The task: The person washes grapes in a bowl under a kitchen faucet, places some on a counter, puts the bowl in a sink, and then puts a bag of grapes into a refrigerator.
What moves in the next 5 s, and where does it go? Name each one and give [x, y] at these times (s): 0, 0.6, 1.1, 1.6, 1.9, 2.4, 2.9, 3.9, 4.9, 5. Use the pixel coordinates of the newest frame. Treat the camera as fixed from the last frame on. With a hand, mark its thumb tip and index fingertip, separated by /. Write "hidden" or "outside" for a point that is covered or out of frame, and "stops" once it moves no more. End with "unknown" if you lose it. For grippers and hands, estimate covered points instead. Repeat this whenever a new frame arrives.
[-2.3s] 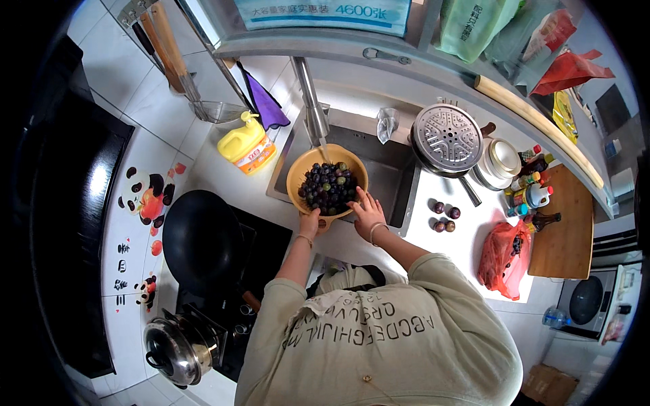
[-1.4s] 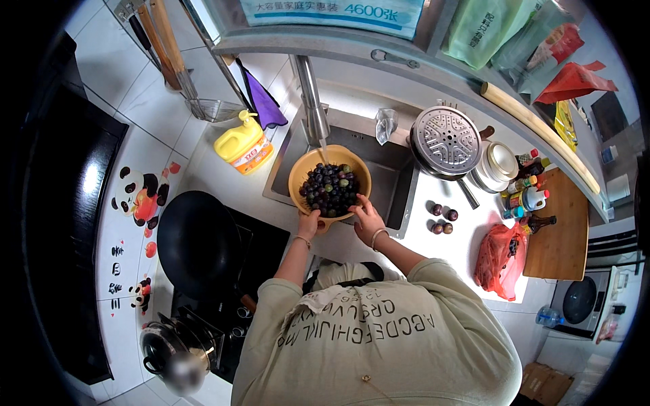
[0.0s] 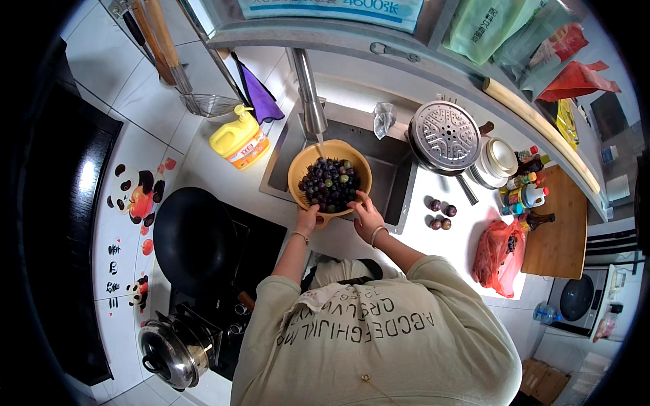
left hand: [317, 204]/[310, 199] [318, 205]/[310, 198] [318, 204]/[310, 199] [318, 205]/[311, 199] [318, 205]/[310, 197] [318, 203]/[309, 197] [318, 202]/[309, 196] [318, 204]/[311, 196] [324, 218]/[314, 210] [325, 219]/[315, 211]

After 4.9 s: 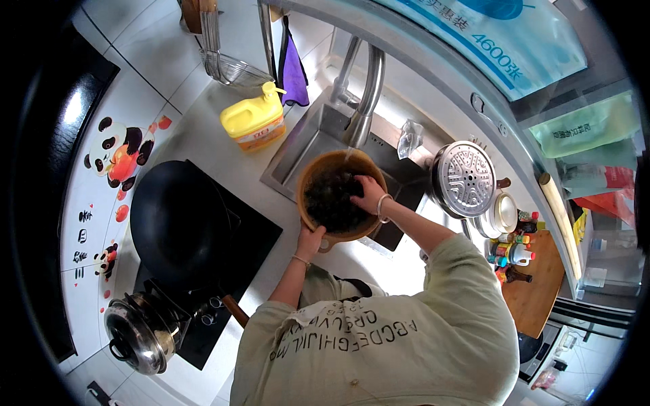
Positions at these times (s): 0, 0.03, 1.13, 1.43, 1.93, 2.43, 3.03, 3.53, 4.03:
yellow colander of grapes: [341, 196] [342, 197] [339, 200] [339, 202] [341, 204] [327, 218] [321, 225] [324, 225] [320, 211]
left hand: [323, 227]/[312, 214] [323, 228]/[313, 215] [322, 231]/[315, 220] [323, 234]/[315, 224] [323, 236]/[315, 227] [306, 250]/[303, 242] [297, 252]/[269, 232] [296, 254]/[274, 231] [284, 242]/[277, 217]
right hand: [348, 201]/[346, 180] [347, 196]/[349, 175] [359, 176]/[355, 171] [362, 116]/[357, 116] [358, 115]/[352, 115] [362, 216]/[365, 192] [358, 238]/[373, 213] [365, 234]/[374, 211] [372, 231]/[380, 220]

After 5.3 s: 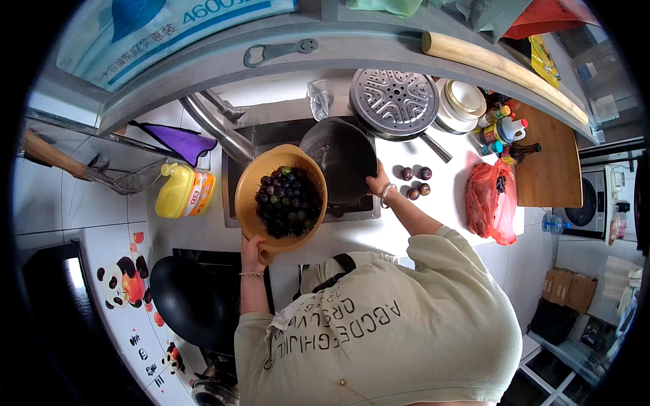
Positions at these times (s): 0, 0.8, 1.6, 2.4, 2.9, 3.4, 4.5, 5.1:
yellow colander of grapes: [281, 199] [268, 182] [264, 187] [273, 199] [295, 220] [292, 227] [283, 203] [282, 201]
dark gray basin: [339, 160] [333, 164] [333, 146] [320, 195] [298, 238] hidden hidden hidden
left hand: [261, 238]/[254, 223] [253, 221]/[249, 211] [253, 229]/[247, 213] [254, 238]/[252, 230] [263, 245]/[251, 236] [279, 256]/[303, 255] [283, 239]/[285, 233] [283, 237]/[283, 235]
right hand: [366, 179]/[374, 159] [370, 174]/[373, 141] [385, 162]/[382, 133] [325, 216]/[330, 202] [333, 235]/[326, 229] [320, 227]/[322, 220] [248, 121]/[258, 113] [308, 146]/[314, 147]

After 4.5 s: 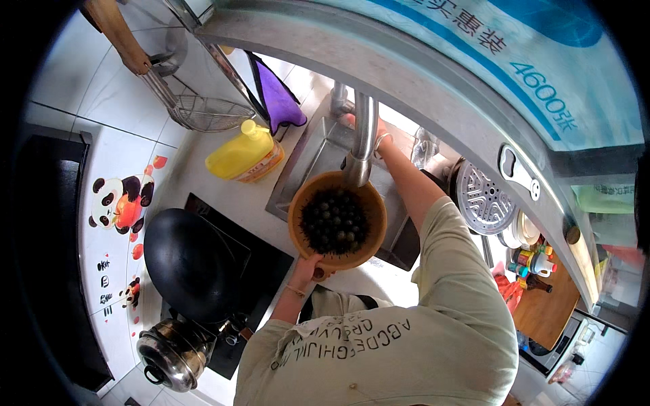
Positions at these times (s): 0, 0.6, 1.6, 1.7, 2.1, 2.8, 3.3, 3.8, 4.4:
yellow colander of grapes: [337, 220] [336, 217] [336, 205] stops
left hand: [319, 255]/[321, 248] [318, 250]/[317, 247] [312, 233]/[305, 221] [312, 233]/[303, 219] [312, 236]/[305, 226] [312, 236]/[307, 227] [314, 238]/[311, 229] [312, 237]/[299, 222] [313, 236]/[300, 219]
right hand: [348, 118]/[358, 114] [390, 182]/[393, 185] [359, 229]/[370, 214] stops

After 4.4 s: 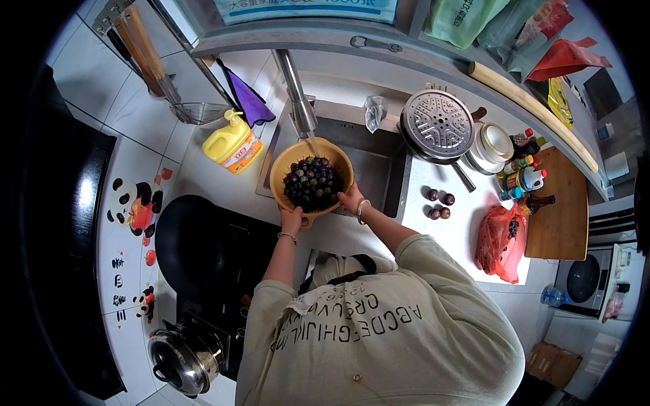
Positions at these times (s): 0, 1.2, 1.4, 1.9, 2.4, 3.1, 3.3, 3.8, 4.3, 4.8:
right hand: [338, 194]/[347, 178] [338, 191]/[345, 181] [337, 191]/[345, 181] [337, 191]/[345, 179] [337, 191]/[345, 181] [345, 183]/[354, 166] [331, 175]/[332, 163] [312, 200]/[302, 195] [304, 189]/[298, 180] [350, 128]/[346, 120]

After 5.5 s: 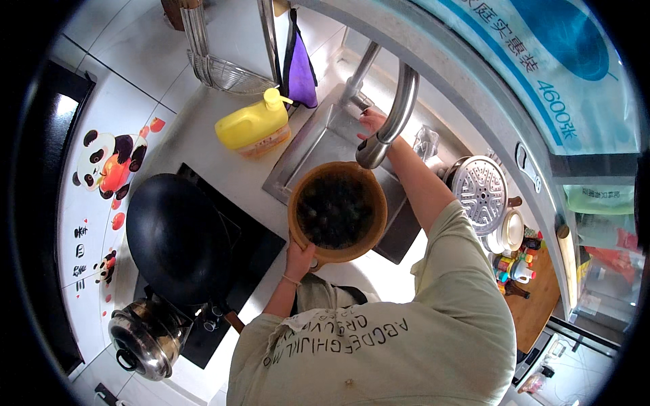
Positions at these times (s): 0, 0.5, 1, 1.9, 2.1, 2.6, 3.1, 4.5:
yellow colander of grapes: [337, 212] [327, 222] [320, 235] [322, 235] [337, 233] [369, 213] [362, 215] [356, 219]
dark gray basin: hidden hidden hidden hidden hidden [403, 185] [403, 200] [433, 192]
left hand: [312, 244]/[304, 228] [302, 251]/[282, 227] [285, 261]/[271, 238] [282, 264]/[275, 236] [294, 256]/[292, 229] [327, 227]/[327, 204] [324, 226]/[322, 205] [318, 237]/[315, 215]
right hand: [364, 119]/[362, 111] [363, 211]/[362, 185] [364, 225]/[362, 198] [344, 240]/[335, 229] [366, 230]/[354, 219] [401, 216]/[415, 208] [409, 228]/[429, 207] [442, 232]/[466, 220]

